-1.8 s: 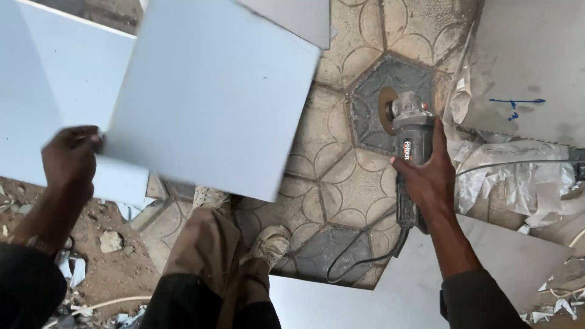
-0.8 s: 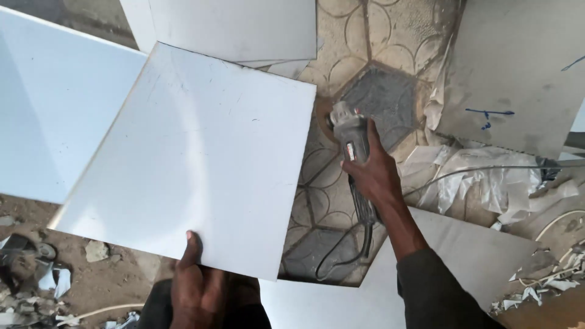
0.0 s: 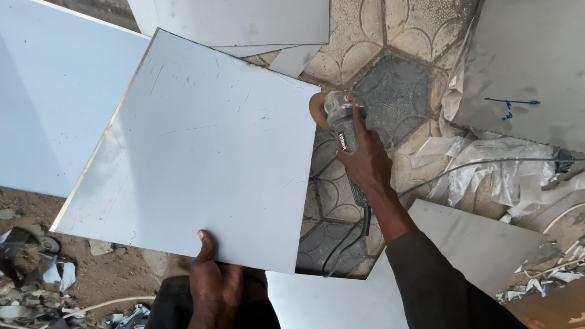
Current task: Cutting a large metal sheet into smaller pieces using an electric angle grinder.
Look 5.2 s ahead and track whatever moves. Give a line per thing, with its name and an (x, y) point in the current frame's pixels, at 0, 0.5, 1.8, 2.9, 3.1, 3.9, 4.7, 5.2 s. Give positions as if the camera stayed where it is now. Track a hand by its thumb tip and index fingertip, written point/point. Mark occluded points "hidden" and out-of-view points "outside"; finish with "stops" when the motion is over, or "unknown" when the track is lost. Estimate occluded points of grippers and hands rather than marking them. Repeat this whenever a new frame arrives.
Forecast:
square metal sheet: (201, 154) (206, 156) (217, 154) (222, 160) (222, 162) (222, 165) (235, 160) (231, 151)
corded angle grinder: (346, 133) (343, 154) (345, 158) (346, 214) (346, 224) (348, 276) outside (348, 262)
left hand: (194, 218)/(206, 206) (209, 218)/(217, 209) (225, 214)/(230, 213) (230, 228)/(238, 225) (231, 227)/(239, 223) (230, 228)/(238, 222) (233, 220)/(238, 210) (219, 219)/(231, 211)
right hand: (343, 151)/(370, 110) (343, 167)/(368, 125) (344, 177)/(359, 132) (346, 239)/(357, 188) (346, 253)/(358, 200) (348, 308)/(358, 249) outside (347, 299)/(367, 250)

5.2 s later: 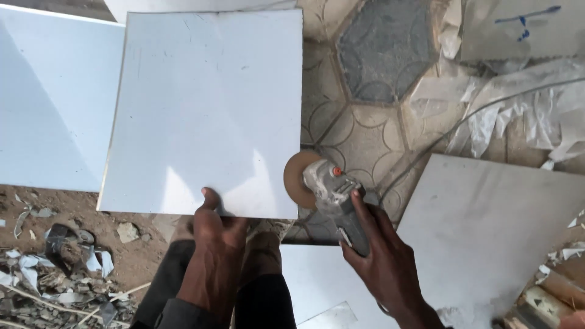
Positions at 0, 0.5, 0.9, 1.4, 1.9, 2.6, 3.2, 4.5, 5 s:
square metal sheet: (207, 111) (195, 106) (197, 103) (206, 104) (174, 125) (190, 77) (213, 116) (225, 104) (228, 103)
corded angle grinder: (340, 207) (335, 66) (338, 52) (353, 211) (364, 290) (375, 216) (388, 124) (371, 142) (374, 125)
left hand: (206, 180)/(220, 173) (197, 163)/(213, 158) (200, 168)/(215, 166) (218, 173)/(221, 169) (225, 212)/(215, 238) (230, 152)/(221, 169) (264, 193)/(258, 189) (267, 177)/(263, 170) (266, 175)/(262, 167)
right hand: (345, 244)/(358, 191) (337, 101)/(347, 45) (333, 85)/(342, 22) (357, 256)/(366, 190) (373, 326)/(379, 291) (370, 251)/(394, 189) (374, 148)/(407, 95) (367, 173)/(392, 120) (367, 158)/(392, 107)

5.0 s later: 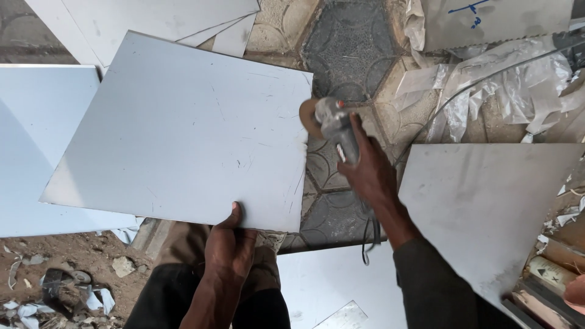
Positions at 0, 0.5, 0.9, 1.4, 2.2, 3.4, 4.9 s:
square metal sheet: (192, 135) (185, 131) (183, 130) (184, 128) (196, 110) (185, 107) (195, 107)
corded angle grinder: (339, 135) (339, 117) (339, 159) (341, 205) (363, 249) (342, 90) (346, 274)
left hand: (239, 200)/(236, 191) (237, 198)/(234, 187) (232, 192)/(236, 189) (236, 193)/(231, 185) (233, 188)/(232, 179) (233, 171)/(230, 164) (231, 182)/(230, 175)
right hand: (337, 167)/(354, 116) (338, 144)/(353, 87) (342, 190)/(351, 132) (345, 244)/(353, 181) (372, 292)/(382, 233) (340, 118)/(362, 57) (359, 313)/(360, 267)

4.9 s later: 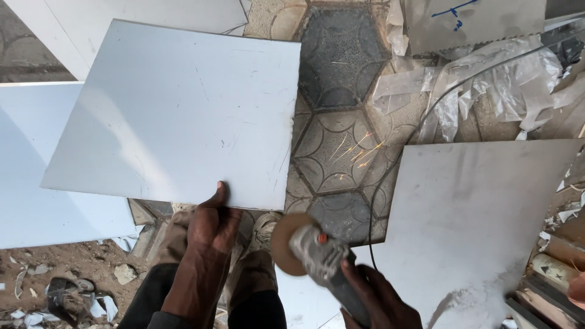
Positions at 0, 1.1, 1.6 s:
square metal sheet: (185, 115) (192, 114) (168, 134)
corded angle grinder: (335, 272) (330, 214) (334, 292)
left hand: (222, 186)/(221, 180) (222, 185)/(222, 178) (188, 219)/(198, 223)
right hand: (348, 310)/(346, 264) (321, 247)/(356, 191) (344, 252)/(340, 252)

